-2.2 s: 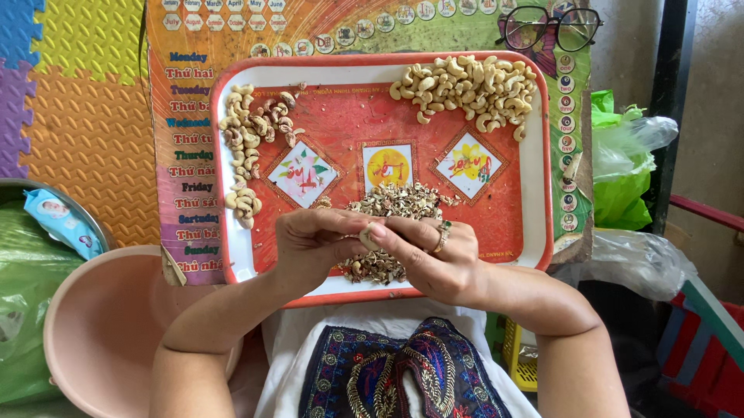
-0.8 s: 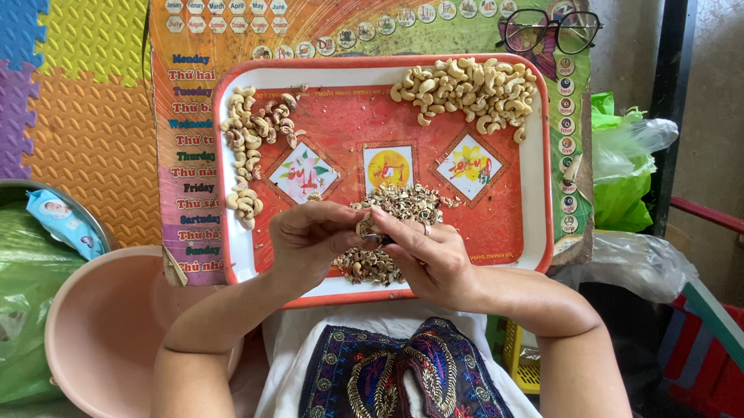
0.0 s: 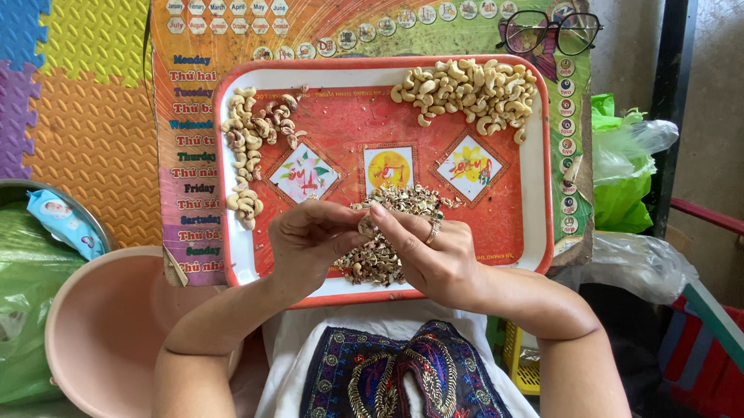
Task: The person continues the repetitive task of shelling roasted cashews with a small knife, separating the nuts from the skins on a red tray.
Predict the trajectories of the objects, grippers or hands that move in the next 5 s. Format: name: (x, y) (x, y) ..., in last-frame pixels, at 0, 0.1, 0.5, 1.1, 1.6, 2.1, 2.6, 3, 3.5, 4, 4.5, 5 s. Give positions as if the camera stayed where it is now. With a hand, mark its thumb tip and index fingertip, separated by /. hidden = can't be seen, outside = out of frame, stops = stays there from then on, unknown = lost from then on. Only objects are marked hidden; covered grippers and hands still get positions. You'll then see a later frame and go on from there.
small dark-handled knife: hidden hidden hidden (385, 238) (385, 247) (384, 247) hidden hidden hidden (414, 219) (380, 255) hidden
pale cashew nut: (369, 225) (368, 224) (366, 219) (363, 222) (366, 235) (364, 236) (364, 234) (366, 233) (382, 253) (369, 246) (356, 238) (363, 241)
left hand: (359, 240)/(349, 217) (362, 240)/(346, 215) (368, 235)/(351, 200) (364, 238)/(351, 204) (361, 251)/(358, 205) (360, 249)/(361, 198) (359, 248)/(358, 190) (363, 243)/(362, 191) (368, 238)/(375, 230) (389, 258)/(387, 238) (340, 242)/(358, 224) (357, 251)/(355, 227)
right hand: (394, 234)/(368, 214) (399, 236)/(371, 213) (400, 228)/(369, 209) (397, 236)/(373, 215) (394, 245)/(367, 226) (397, 248)/(368, 230) (401, 243)/(365, 235) (401, 233)/(367, 232) (413, 205)/(391, 184) (406, 224)/(392, 202) (396, 260)/(372, 236) (391, 259)/(363, 243)

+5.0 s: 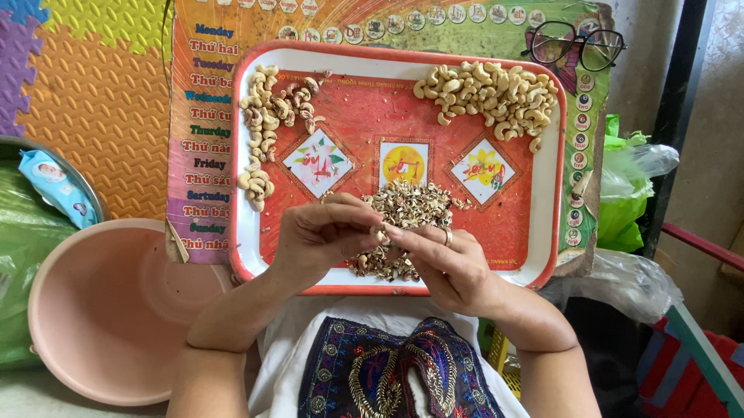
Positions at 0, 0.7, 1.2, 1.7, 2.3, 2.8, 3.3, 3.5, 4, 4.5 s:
small dark-handled knife: hidden hidden hidden hidden hidden hidden (422, 233) (406, 249) hidden hidden
left hand: (372, 242)/(373, 218) (369, 246)/(371, 220) (367, 252)/(374, 226) (373, 254)/(374, 233) (377, 251)/(369, 198) (382, 250)/(357, 197) (366, 244)/(366, 228) (367, 244)/(368, 225) (370, 246)/(368, 232) (378, 247)/(371, 232)
right hand: (412, 252)/(386, 233) (403, 261)/(375, 237) (406, 257)/(384, 235) (400, 255)/(376, 238) (409, 245)/(384, 230) (415, 246)/(390, 230) (426, 241)/(408, 210) (411, 254)/(394, 225) (409, 249)/(389, 233) (424, 240)/(392, 226)

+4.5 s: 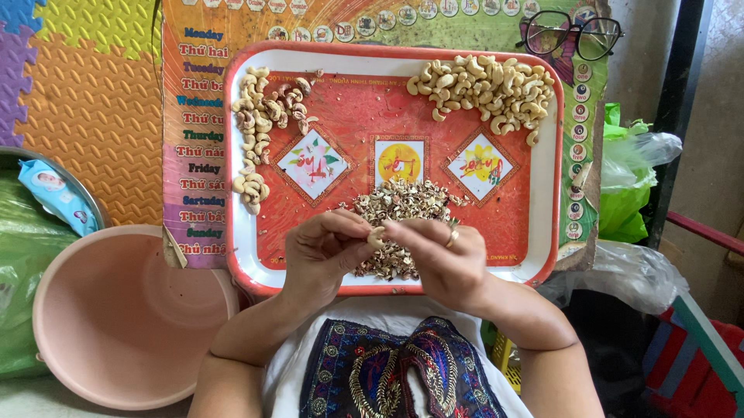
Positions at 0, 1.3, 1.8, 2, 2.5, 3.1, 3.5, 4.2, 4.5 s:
pale cashew nut: (375, 237) (372, 249) (370, 252) (371, 253) (371, 254) (372, 250) (377, 240) (374, 252) (364, 256)
left hand: (373, 246)/(365, 232) (361, 252)/(361, 248) (365, 244)/(365, 236) (365, 246)/(365, 238) (364, 246)/(365, 240) (366, 246)/(369, 234) (373, 255)/(368, 223) (372, 264)/(370, 224) (368, 265)/(353, 181)
right hand: (418, 239)/(384, 227) (402, 264)/(378, 244) (397, 257)/(372, 245) (400, 261)/(378, 246) (400, 260)/(374, 247) (401, 257)/(374, 246) (397, 254)/(375, 238) (402, 261)/(379, 250) (397, 263)/(374, 251)

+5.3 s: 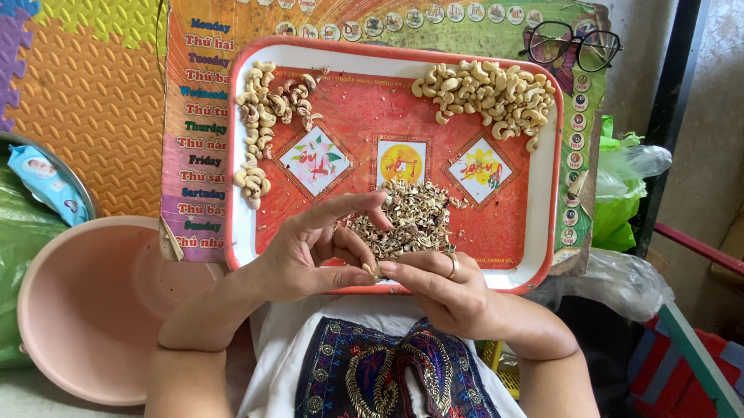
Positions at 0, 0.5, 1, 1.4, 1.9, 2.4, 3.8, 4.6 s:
small dark-handled knife: hidden hidden hidden (417, 264) (399, 246) hidden hidden hidden
pale cashew nut: (371, 271) (368, 281) (366, 274) (373, 252) (379, 227) (377, 238) (378, 255) (372, 254)
left hand: (374, 279)/(378, 195) (365, 286)/(392, 203) (362, 284)/(405, 224) (364, 262)/(368, 191) (373, 236)/(377, 210) (380, 257)/(374, 227) (380, 270)/(372, 245) (379, 273)/(366, 247)
right hand: (409, 279)/(382, 267) (402, 286)/(375, 275) (403, 279)/(378, 273) (410, 254)/(391, 242) (404, 255)/(388, 225) (402, 250)/(382, 232) (398, 266)/(383, 251) (393, 266)/(377, 252)

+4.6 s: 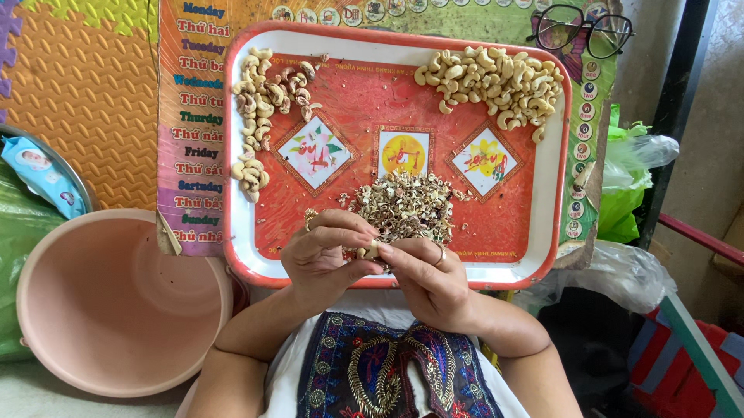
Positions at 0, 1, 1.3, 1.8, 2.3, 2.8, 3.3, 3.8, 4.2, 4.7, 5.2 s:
pale cashew nut: (372, 250) (375, 256) (376, 256) (379, 260) (376, 267) (381, 259) (381, 249) (386, 251) (378, 251) stops
left hand: (380, 270)/(366, 243) (382, 272)/(374, 249) (372, 266)/(379, 243) (378, 266)/(386, 243) (388, 276)/(378, 256) (391, 276)/(374, 256) (385, 263)/(373, 228) (386, 258)/(375, 242) (371, 246)/(374, 237) (379, 256)/(379, 242) (377, 252)/(377, 240)
right hand: (394, 262)/(378, 248) (403, 266)/(389, 249) (400, 268)/(382, 251) (401, 260)/(385, 250) (396, 277)/(381, 257) (406, 265)/(390, 247) (408, 266)/(392, 241) (412, 261)/(394, 241) (409, 269)/(397, 244) (407, 271)/(386, 250) (405, 271)/(384, 252)

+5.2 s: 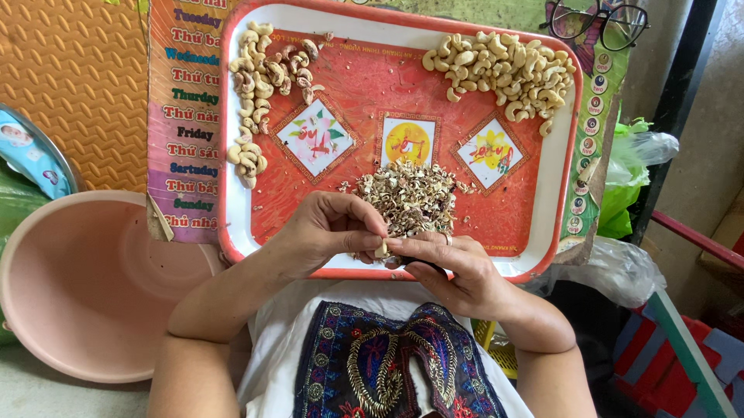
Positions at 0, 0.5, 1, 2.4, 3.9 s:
small dark-handled knife: (418, 262) (416, 261) hidden hidden (491, 147)
left hand: (381, 244)/(381, 232) (381, 246)/(382, 231) (377, 239)/(377, 225) (388, 251)/(383, 230) (258, 102)/(264, 95)
right hand: (411, 265)/(390, 245) (410, 263)/(388, 247) (409, 254)/(387, 241) (393, 249)/(391, 237) (474, 145)/(472, 132)

